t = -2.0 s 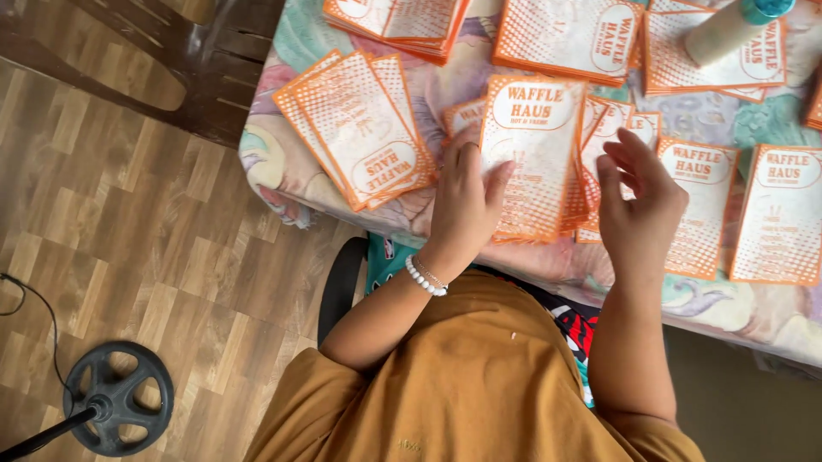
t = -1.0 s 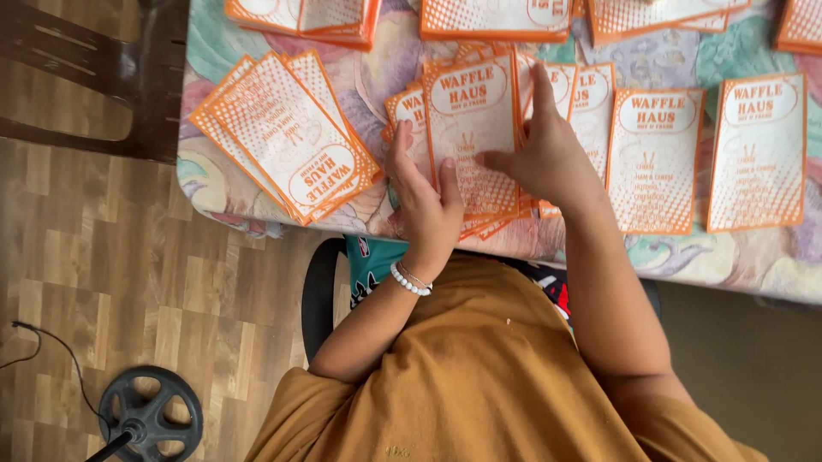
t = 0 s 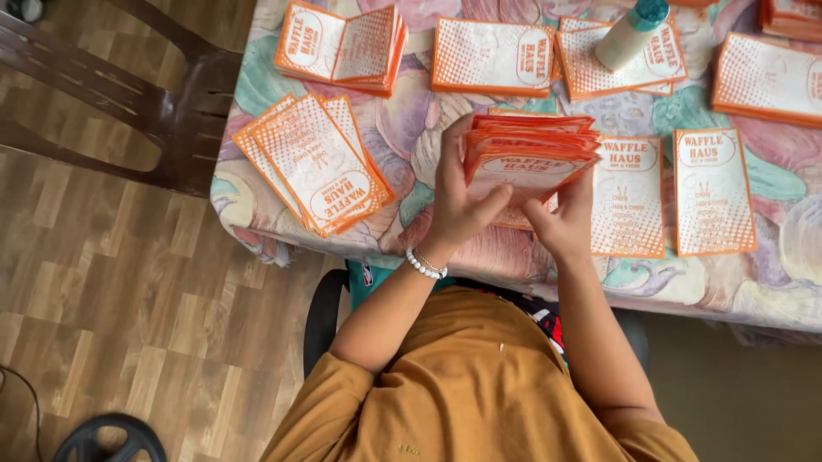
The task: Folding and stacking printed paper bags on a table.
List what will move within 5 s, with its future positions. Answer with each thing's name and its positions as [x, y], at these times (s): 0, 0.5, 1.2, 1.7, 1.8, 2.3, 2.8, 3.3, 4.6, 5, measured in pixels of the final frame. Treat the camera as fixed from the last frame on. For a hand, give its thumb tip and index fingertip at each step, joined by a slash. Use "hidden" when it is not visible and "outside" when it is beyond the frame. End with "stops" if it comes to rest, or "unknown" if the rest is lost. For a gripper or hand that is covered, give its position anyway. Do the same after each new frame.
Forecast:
stack of orange and white Waffle Haus paper bags: [530, 154] [538, 171] [518, 231] [502, 225] [502, 226] [503, 229] [492, 228] [494, 227] [502, 216] [498, 220]
left hand: [510, 189]/[484, 116] [502, 197]/[497, 165] [488, 206]/[481, 171] [466, 197]/[460, 187] [465, 199]/[443, 171] [453, 270]/[473, 208] [467, 277]/[473, 221] [468, 260]/[493, 229] [452, 261]/[465, 203] [455, 266]/[468, 206]
right hand: [532, 200]/[551, 148] [532, 200]/[554, 151] [548, 229]/[550, 227] [499, 277]/[488, 180] [498, 276]/[485, 182] [501, 277]/[495, 187] [488, 241]/[477, 204] [484, 255]/[479, 198] [519, 264]/[497, 175] [496, 251]/[484, 186]

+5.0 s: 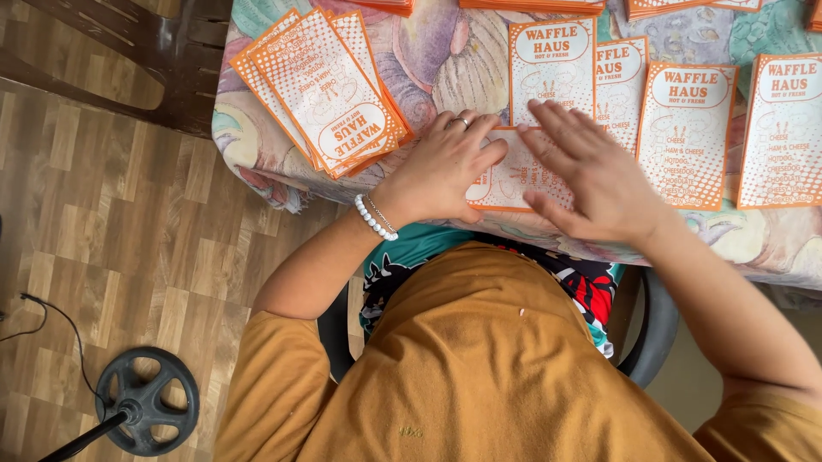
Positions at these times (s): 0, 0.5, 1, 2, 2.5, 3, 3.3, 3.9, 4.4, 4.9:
stack of orange and white Waffle Haus paper bags: [529, 169] [525, 166] [530, 168] [555, 128] [555, 89] [551, 102] [561, 105] [576, 94] [616, 117] [587, 24]
left hand: [477, 221]/[496, 153] [532, 206]/[516, 129] [526, 219]/[528, 123] [546, 188]/[545, 65] [483, 53]/[485, 59] [475, 62]/[487, 85] [514, 89]/[489, 71] [486, 103]/[503, 72] [511, 211]/[602, 67] [498, 123]/outside
right hand: [527, 204]/[517, 128] [518, 188]/[514, 137] [567, 220]/[575, 107] [585, 147]/[595, 115] [598, 132]/[675, 12] [594, 108]/[617, 104] [608, 122]/[632, 115] [651, 115]/[665, 98] [764, 112]/[685, 109] [717, 52]/outside

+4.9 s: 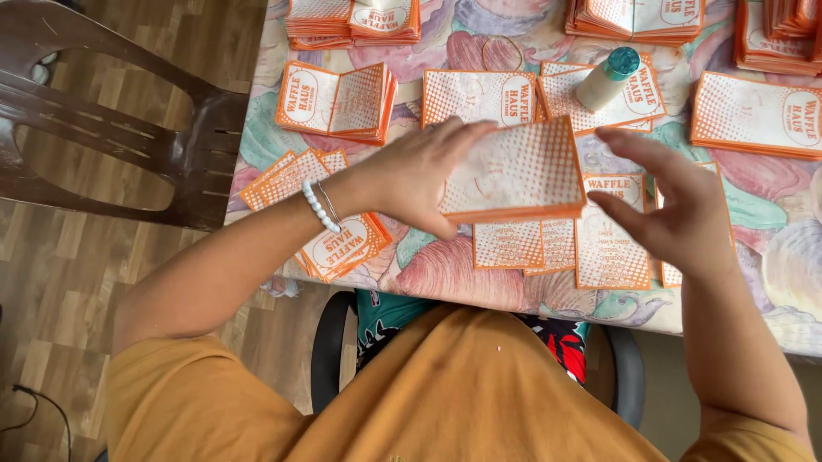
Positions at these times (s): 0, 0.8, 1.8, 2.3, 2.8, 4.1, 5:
stack of orange and white Waffle Haus paper bags: [509, 173] [490, 85] [489, 96] [482, 98] [473, 102] [485, 97] [484, 98]
left hand: [453, 241]/[497, 126] [451, 145]/[493, 39] [448, 149]/[488, 52] [440, 145]/[485, 45] [444, 147]/[474, 48] [514, 99]/[480, 36] [490, 126]/[446, 27]
right hand: [597, 197]/[610, 146] [536, 86]/[552, 68] [511, 150]/[510, 29] [500, 133]/[495, 35] [482, 90]/[494, 54] [524, 82]/[558, 67] [508, 136]/[539, 30]

